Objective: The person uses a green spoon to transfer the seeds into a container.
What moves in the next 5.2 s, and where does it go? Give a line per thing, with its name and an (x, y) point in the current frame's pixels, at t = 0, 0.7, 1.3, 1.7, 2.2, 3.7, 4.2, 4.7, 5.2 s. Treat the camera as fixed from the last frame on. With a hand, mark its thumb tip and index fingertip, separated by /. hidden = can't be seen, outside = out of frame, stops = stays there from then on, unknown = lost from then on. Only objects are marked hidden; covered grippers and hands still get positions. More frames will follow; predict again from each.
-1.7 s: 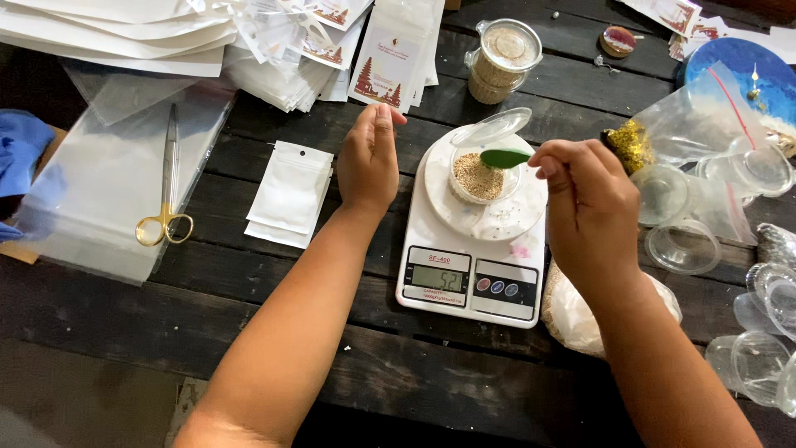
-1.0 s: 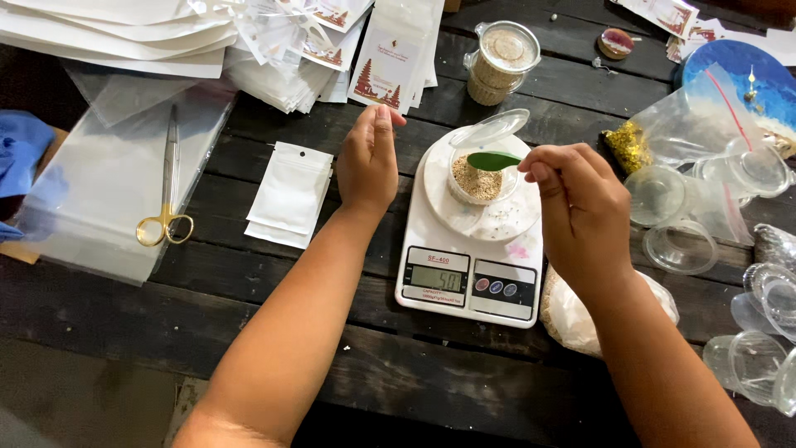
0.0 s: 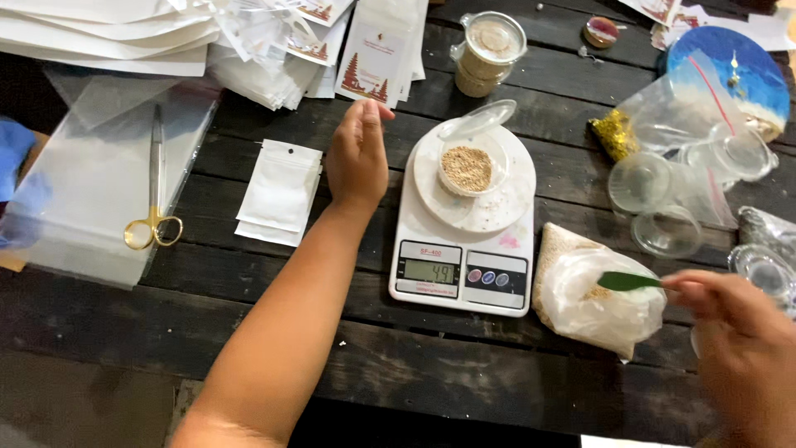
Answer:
green plastic spoon: (645, 281) (635, 300) (632, 294) (645, 293) (655, 300) (571, 145) (541, 141) stops
right hand: (695, 284)/(673, 284) (679, 295)/(653, 299) (680, 284)/(661, 289) (707, 287)/(686, 293) (720, 296)/(697, 300) (640, 126)/(624, 135) (604, 115)/(583, 131) stops

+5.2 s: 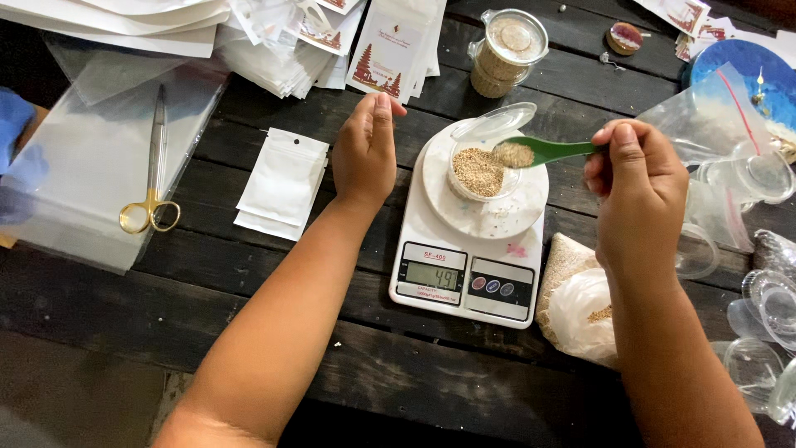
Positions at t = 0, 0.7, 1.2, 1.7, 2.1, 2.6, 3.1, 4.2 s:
right hand: (624, 127)/(599, 143) (620, 130)/(597, 145) (615, 130)/(591, 145) (618, 130)/(591, 144) (619, 130)/(593, 143) (617, 130)/(593, 144) (619, 129)/(593, 144) (608, 144)/(584, 152)

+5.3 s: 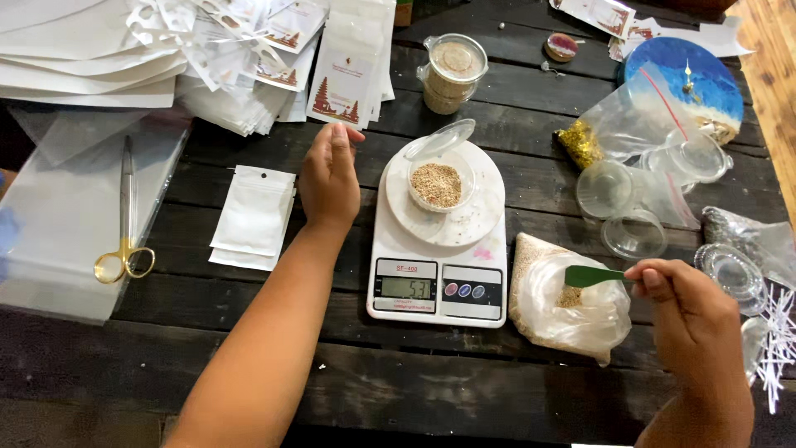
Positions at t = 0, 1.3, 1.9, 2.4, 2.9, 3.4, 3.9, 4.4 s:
green plastic spoon: (604, 275) (620, 288) (619, 288) (601, 289) (615, 290) (626, 290) (638, 296) (654, 289)
right hand: (654, 271)/(633, 277) (674, 264)/(658, 272) (674, 264)/(656, 275) (639, 267)/(621, 282) (662, 265)/(647, 276) (679, 265)/(666, 274) (685, 269)/(674, 278) (702, 269)/(699, 276)

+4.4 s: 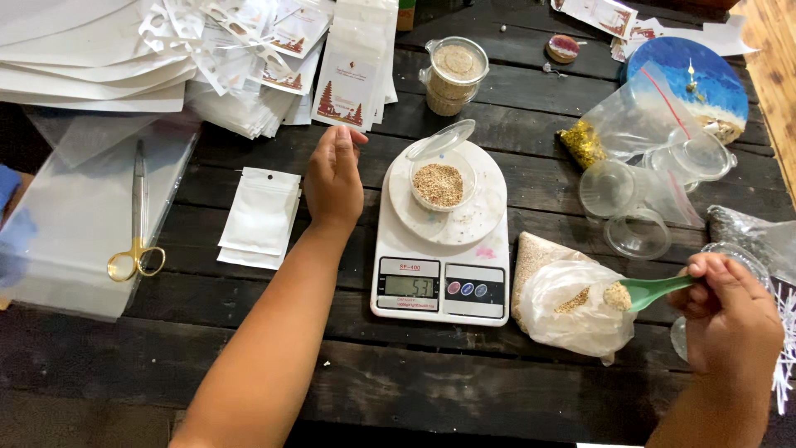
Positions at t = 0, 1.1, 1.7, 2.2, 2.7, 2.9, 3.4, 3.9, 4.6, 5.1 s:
green plastic spoon: (658, 287) (519, 154) (502, 151) (498, 155) (500, 153) (500, 152) (498, 153) (498, 152) (495, 152) (476, 169)
right hand: (707, 268)/(703, 274) (569, 115)/(558, 133) (558, 116)/(542, 136) (557, 117)/(539, 137) (559, 117)/(544, 137) (560, 115)/(543, 136) (556, 118)/(540, 136) (556, 120)/(539, 139) (552, 120)/(535, 139) (519, 140)/(504, 157)

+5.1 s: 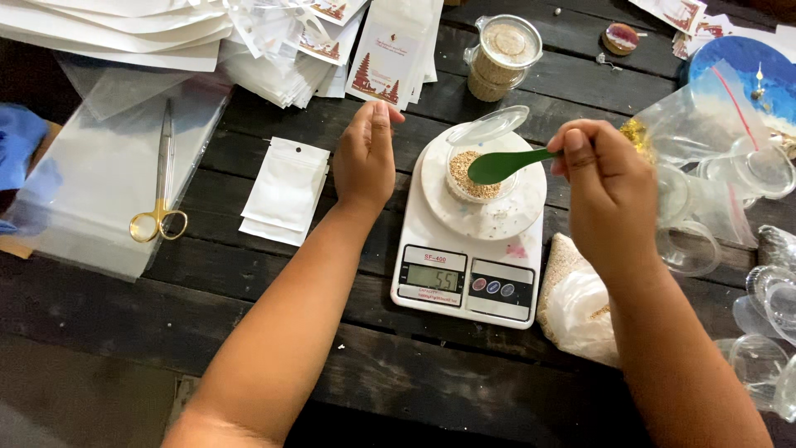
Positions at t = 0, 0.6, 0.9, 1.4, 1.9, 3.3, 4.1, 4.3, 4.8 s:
green plastic spoon: (521, 159) (564, 151) (655, 186) (667, 308) (646, 294) (650, 313) (670, 318) (675, 320) (679, 320)
right hand: (576, 132)/(555, 150) (635, 125)/(606, 143) (750, 166)/(714, 181) (733, 315)/(704, 313) (675, 300)/(665, 294) (683, 300)/(664, 307) (718, 309)/(705, 321) (722, 311)/(709, 320) (729, 312)/(712, 321)

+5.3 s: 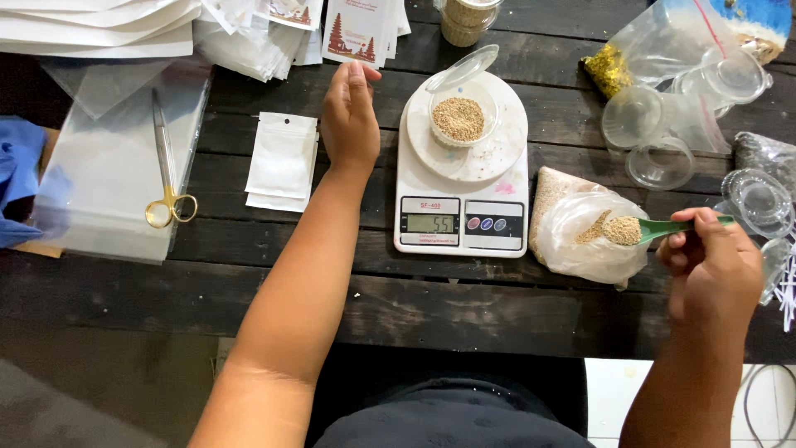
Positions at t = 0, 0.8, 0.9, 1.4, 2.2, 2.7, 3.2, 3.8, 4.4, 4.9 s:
green plastic spoon: (660, 228) (649, 171) (640, 149) (527, 76) (513, 79) stops
right hand: (704, 213)/(688, 224) (694, 150)/(680, 161) (684, 126)/(670, 141) (567, 43)/(547, 61) (549, 45)/(528, 64) stops

